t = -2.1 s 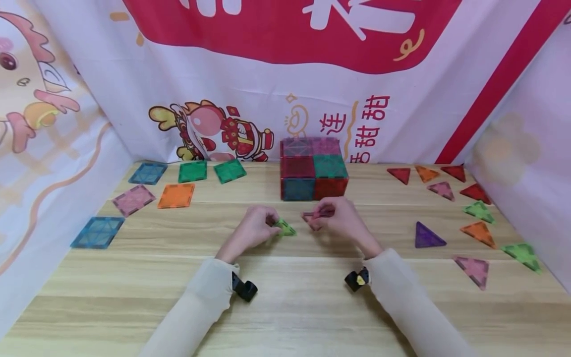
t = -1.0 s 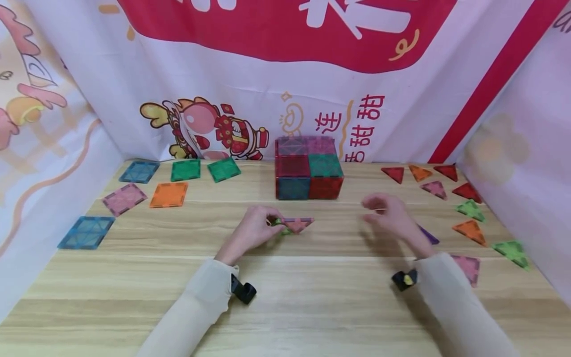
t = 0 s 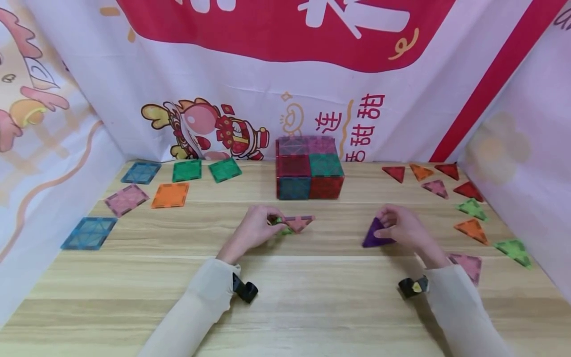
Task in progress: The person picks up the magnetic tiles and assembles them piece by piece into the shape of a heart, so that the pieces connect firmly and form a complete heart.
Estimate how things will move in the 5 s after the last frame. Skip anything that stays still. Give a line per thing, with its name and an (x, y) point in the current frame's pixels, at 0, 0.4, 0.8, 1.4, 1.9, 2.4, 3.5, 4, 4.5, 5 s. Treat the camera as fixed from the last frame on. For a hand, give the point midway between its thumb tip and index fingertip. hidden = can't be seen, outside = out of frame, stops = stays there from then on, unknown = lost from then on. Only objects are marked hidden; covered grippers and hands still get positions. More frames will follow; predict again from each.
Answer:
light green triangle tile: (284, 228) (282, 228) (282, 229) (277, 227) (231, 210) (206, 193) (210, 189) (201, 191) stops
pink triangle tile: (298, 223) (296, 223) (296, 224) (291, 222) (244, 201) (217, 183) stops
purple triangle tile: (377, 235) (326, 227) (310, 227) (307, 225) (260, 201) (231, 181) stops
pink triangle tile: (469, 267) (469, 267) (469, 267) (469, 267) (463, 265) (465, 264) (383, 244) (326, 236) (294, 231) (282, 231)
left hand: (283, 225) (282, 225) (281, 225) (276, 224) (231, 205) (204, 186) (204, 184) (198, 178) (242, 196) (277, 226)
right hand: (370, 226) (325, 223) (311, 223) (387, 230) (458, 263) (463, 268) (380, 242) (324, 236) (291, 230) (275, 231)

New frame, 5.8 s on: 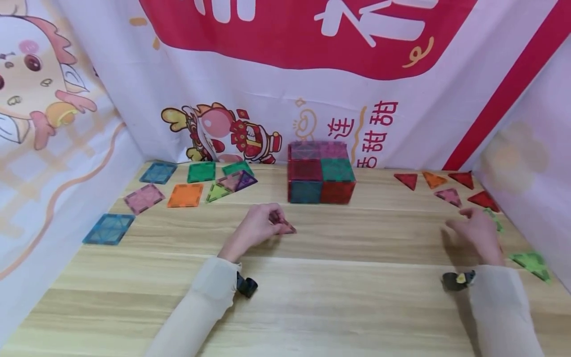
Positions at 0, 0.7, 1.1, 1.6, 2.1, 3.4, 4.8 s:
orange triangle tile: (489, 238) (490, 237) (448, 229) (409, 225) (346, 219) (309, 226) (309, 225)
light green triangle tile: (533, 264) (533, 264) (533, 264) (533, 264) (533, 264) (533, 264) (474, 236)
left hand: (281, 225) (281, 224) (281, 224) (284, 224) (286, 224) (295, 229) (295, 228)

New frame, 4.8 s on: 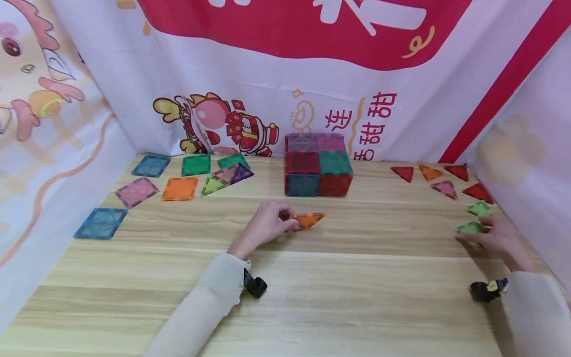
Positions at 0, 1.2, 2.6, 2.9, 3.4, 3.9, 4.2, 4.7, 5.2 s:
pink triangle tile: (288, 220) (288, 219) (287, 219) (270, 214) (230, 201) (220, 194) (220, 193) (220, 193) (222, 198)
orange triangle tile: (308, 219) (308, 219) (306, 218) (289, 212) (249, 194) (237, 185) stops
light green triangle tile: (471, 229) (398, 218) (323, 220) (306, 213) (264, 193) (253, 184) stops
pink triangle tile: (445, 188) (445, 188) (445, 188) (445, 188) (441, 187) (437, 181) (436, 181) (432, 184) (419, 200)
left hand: (293, 222) (293, 221) (290, 221) (275, 215) (235, 199) (225, 189) (224, 190) (224, 189) (219, 186)
right hand: (462, 223) (388, 220) (344, 209) (398, 186) (436, 185) (429, 184) (425, 182) (418, 194) (404, 207)

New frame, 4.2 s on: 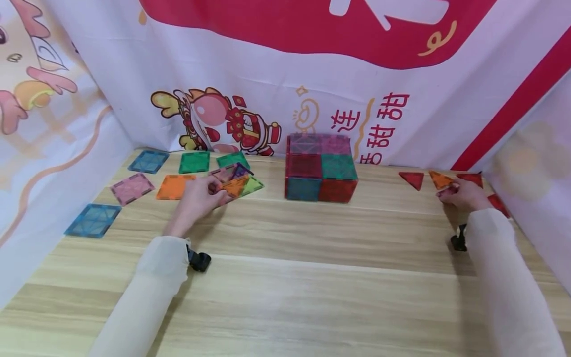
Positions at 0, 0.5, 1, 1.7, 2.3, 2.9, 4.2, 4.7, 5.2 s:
pink triangle tile: (448, 190) (444, 194) (428, 211) (361, 237) (319, 235) (302, 238) (300, 241) stops
light green triangle tile: (499, 227) (499, 227) (499, 227) (499, 227) (499, 227) (499, 227) hidden (477, 225) (436, 224)
left hand: (221, 191) (221, 190) (215, 188) (260, 203) (305, 230) (299, 238) stops
right hand: (436, 190) (428, 202) (411, 216) (360, 232) (313, 239) (299, 241) unknown

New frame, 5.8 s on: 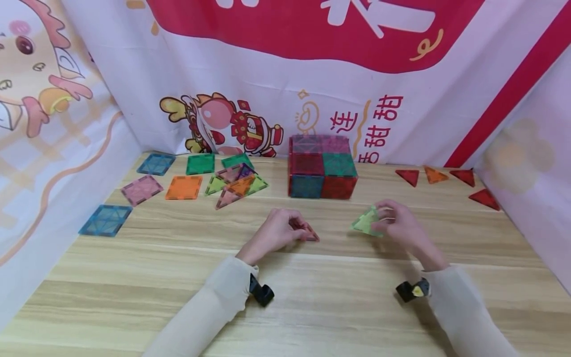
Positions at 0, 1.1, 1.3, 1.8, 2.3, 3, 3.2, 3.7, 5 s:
light green triangle tile: (368, 223) (323, 230) (323, 230) (324, 230) (321, 227) (321, 226) (321, 228) (322, 230) (324, 231)
red triangle tile: (409, 177) (409, 177) (409, 177) (409, 177) (404, 173) (405, 183) (407, 191) (400, 203) (340, 234)
right hand: (366, 217) (320, 232) (319, 232) (338, 218) (393, 175) (400, 187) (400, 193) (390, 201) (341, 234)

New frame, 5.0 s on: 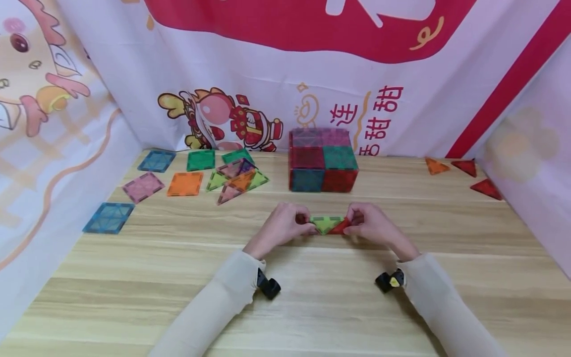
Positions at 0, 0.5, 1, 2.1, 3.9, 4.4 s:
pink triangle tile: (305, 222) (306, 223) (302, 224) (270, 219) (239, 204) (242, 203)
light green triangle tile: (326, 224) (325, 224) (321, 224) (290, 216) (258, 197) (260, 196)
red triangle tile: (341, 227) (343, 227) (338, 229) (310, 218) (277, 193) (279, 192)
red triangle tile: (486, 188) (486, 188) (486, 188) (486, 188) (470, 193) hidden
left hand: (308, 227) (308, 228) (304, 230) (275, 223) (245, 203) (248, 202)
right hand: (342, 227) (342, 228) (339, 228) (344, 222) (461, 190) unknown

